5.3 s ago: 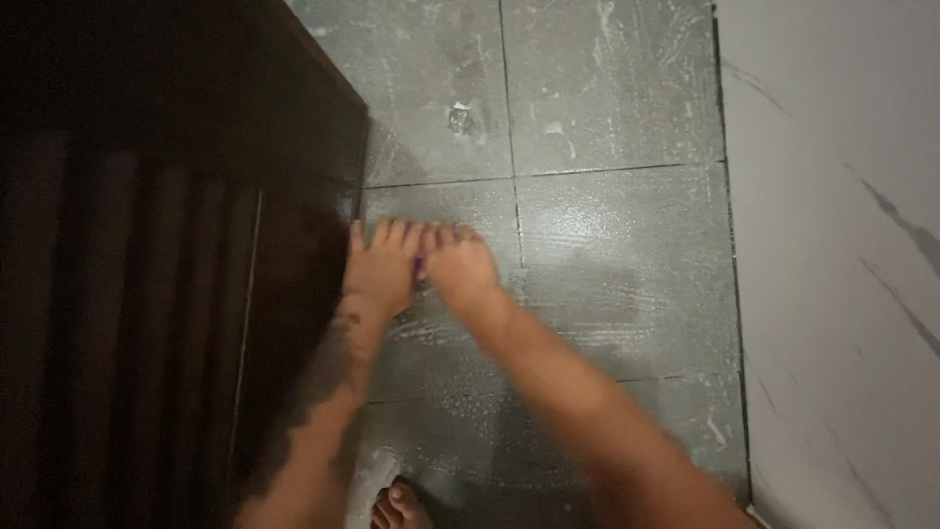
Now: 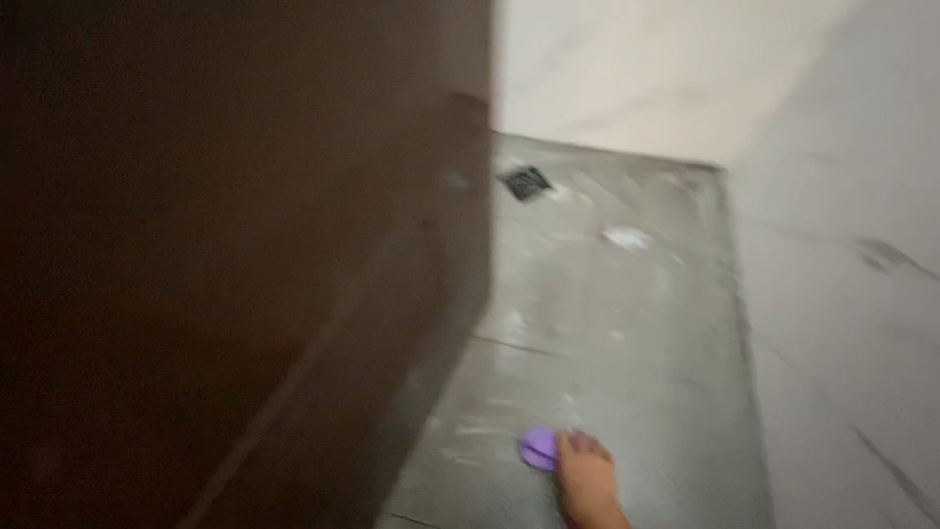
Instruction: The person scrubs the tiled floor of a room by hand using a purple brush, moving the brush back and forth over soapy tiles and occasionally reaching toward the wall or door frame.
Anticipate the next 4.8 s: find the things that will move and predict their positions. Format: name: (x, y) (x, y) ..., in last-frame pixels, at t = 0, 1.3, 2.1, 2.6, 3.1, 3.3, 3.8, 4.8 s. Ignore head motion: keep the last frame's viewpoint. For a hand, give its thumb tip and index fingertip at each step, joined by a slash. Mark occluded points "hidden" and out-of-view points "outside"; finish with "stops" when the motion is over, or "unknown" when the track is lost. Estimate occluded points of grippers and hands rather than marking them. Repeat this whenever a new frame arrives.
purple scrub brush: (549, 451) (515, 464) (594, 516) (466, 487) outside outside (459, 519) outside
left hand: outside/(734, 525) (517, 481)/(518, 450) (585, 512)/(591, 487) (455, 514)/(475, 470) outside outside outside/(464, 509) outside
right hand: (569, 470)/(563, 451) (513, 480)/(525, 453) outside/(601, 518) (478, 509)/(485, 475) outside outside outside/(480, 524) outside

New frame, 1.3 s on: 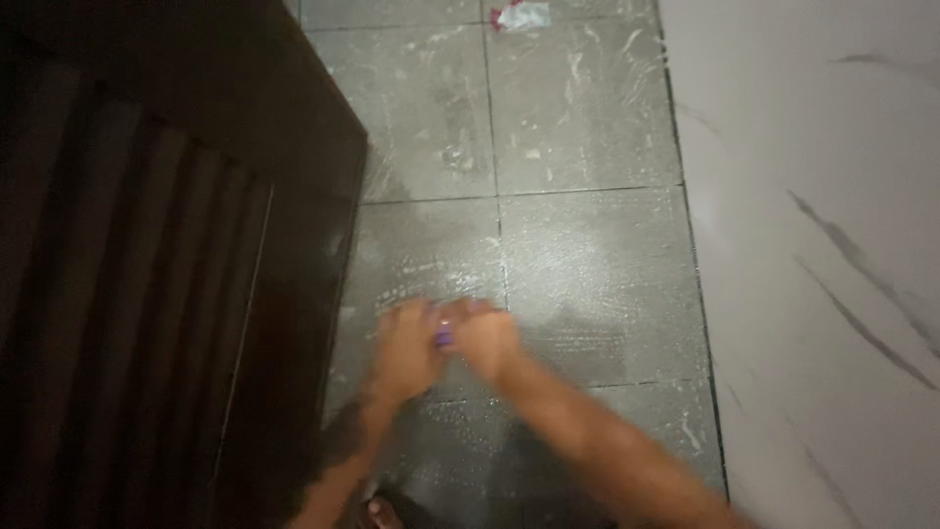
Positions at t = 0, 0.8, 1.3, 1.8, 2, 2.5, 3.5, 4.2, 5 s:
purple scrub brush: (444, 332) (533, 353) (399, 374) (671, 388) (609, 388) (398, 408) (622, 423) (416, 445) (525, 377)
left hand: (449, 350)/(443, 318) (523, 354)/(524, 329) (396, 401)/(405, 352) (654, 387)/(650, 384) (598, 376)/(602, 371) (381, 435)/(403, 395) (640, 478)/(641, 485) (386, 473)/(393, 468) (512, 357)/(510, 363)
right hand: (448, 347)/(453, 316) (541, 371)/(540, 351) (415, 392)/(413, 356) (664, 415)/(667, 373) (616, 415)/(613, 385) (411, 438)/(421, 404) (635, 455)/(622, 415) (437, 487)/(435, 430) (526, 392)/(528, 357)

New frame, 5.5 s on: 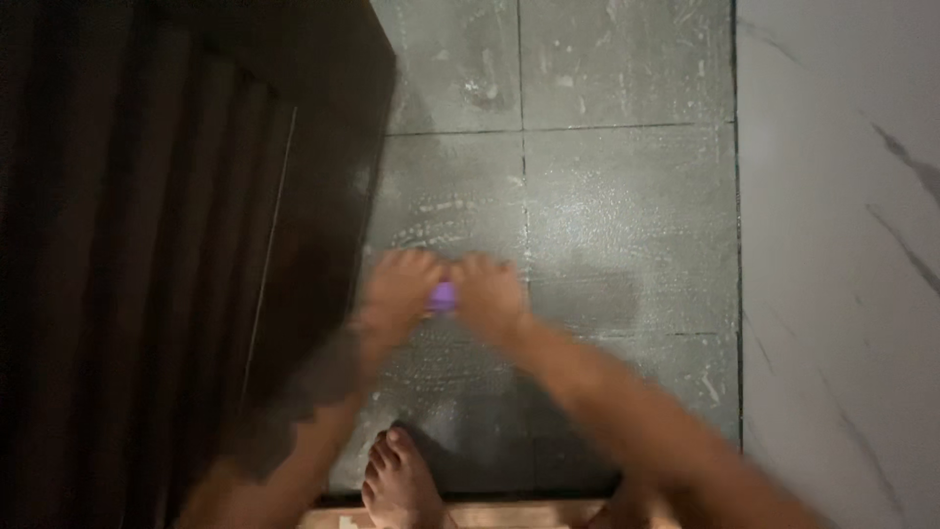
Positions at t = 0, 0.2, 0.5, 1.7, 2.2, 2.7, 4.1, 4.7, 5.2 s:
purple scrub brush: (442, 294) (532, 301) (643, 306) (663, 269) (536, 243) (430, 221) hidden hidden hidden
left hand: (432, 315)/(436, 286) (527, 300)/(526, 292) (633, 306)/(628, 306) (647, 272)/(649, 259) (526, 257)/(535, 233) (434, 252)/(422, 205) unknown
right hand: (457, 312)/(464, 289) (539, 311)/(548, 295) (649, 331)/(662, 301) (674, 294)/(675, 267) (547, 268)/(554, 240) (440, 244)/(440, 210) unknown

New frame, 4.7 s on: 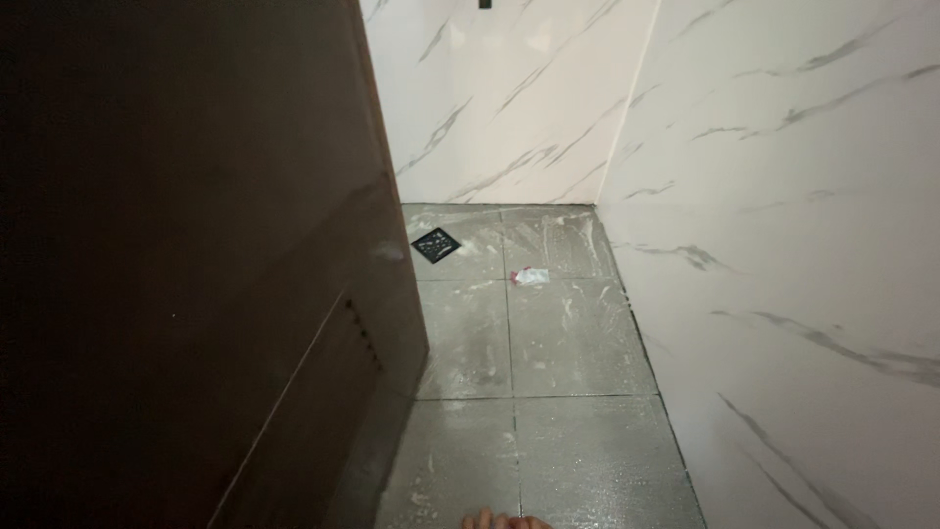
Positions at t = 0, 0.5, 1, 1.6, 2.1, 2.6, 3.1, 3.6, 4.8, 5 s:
purple scrub brush: hidden hidden (613, 487) (509, 510) (509, 507) (508, 502) (538, 504) (552, 475) (604, 416) (513, 407)

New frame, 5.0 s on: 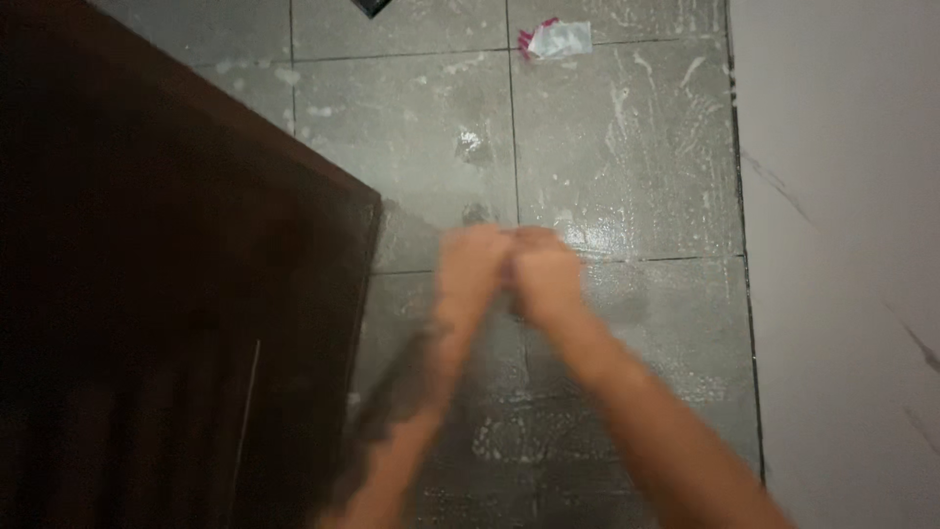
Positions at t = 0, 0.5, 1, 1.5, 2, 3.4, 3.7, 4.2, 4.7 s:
purple scrub brush: (508, 264) (482, 241) (706, 259) (489, 281) (522, 314) (544, 361) (691, 383) (479, 386) (487, 403)
left hand: (507, 272)/(505, 265) (473, 246)/(473, 226) (701, 259)/(704, 247) (483, 304)/(487, 276) (513, 322)/(515, 294) (535, 360)/(532, 345) (693, 415)/(680, 379) (475, 406)/(466, 389) (482, 419)/(482, 396)
right hand: (522, 278)/(518, 260) (494, 248)/(487, 221) (712, 286)/(708, 241) (499, 286)/(500, 277) (533, 325)/(522, 302) (548, 380)/(545, 352) (707, 423)/(696, 376) (491, 404)/(498, 393) (501, 424)/(502, 398)

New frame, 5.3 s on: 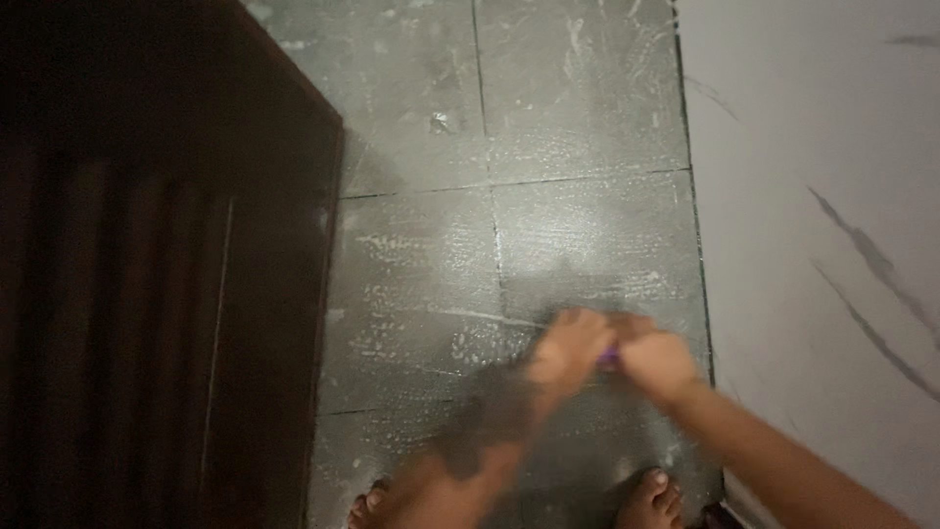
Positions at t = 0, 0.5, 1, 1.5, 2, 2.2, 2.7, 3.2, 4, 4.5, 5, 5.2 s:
purple scrub brush: (609, 354) (396, 344) (665, 376) (465, 397) (487, 382) (605, 370) (518, 320) (424, 295) (511, 152) (511, 146) (504, 189) (497, 221)
left hand: (614, 339)/(618, 324) (393, 368)/(396, 339) (644, 384)/(638, 376) (460, 416)/(465, 391) (482, 406)/(485, 376) (612, 413)/(609, 405) (506, 312)/(505, 306) (417, 309)/(416, 285) (506, 183)/(503, 150) (503, 164)/(501, 154) (497, 193)/(497, 186) (492, 240)/(492, 211)
right hand: (632, 372)/(633, 365) (421, 363)/(417, 330) (652, 399)/(658, 362) (488, 415)/(492, 399) (490, 402)/(487, 383) (608, 384)/(602, 357) (525, 328)/(525, 309) (439, 315)/(437, 281) (526, 150)/(526, 150) (526, 143)/(522, 139) (517, 183)/(516, 185) (508, 225)/(506, 221)

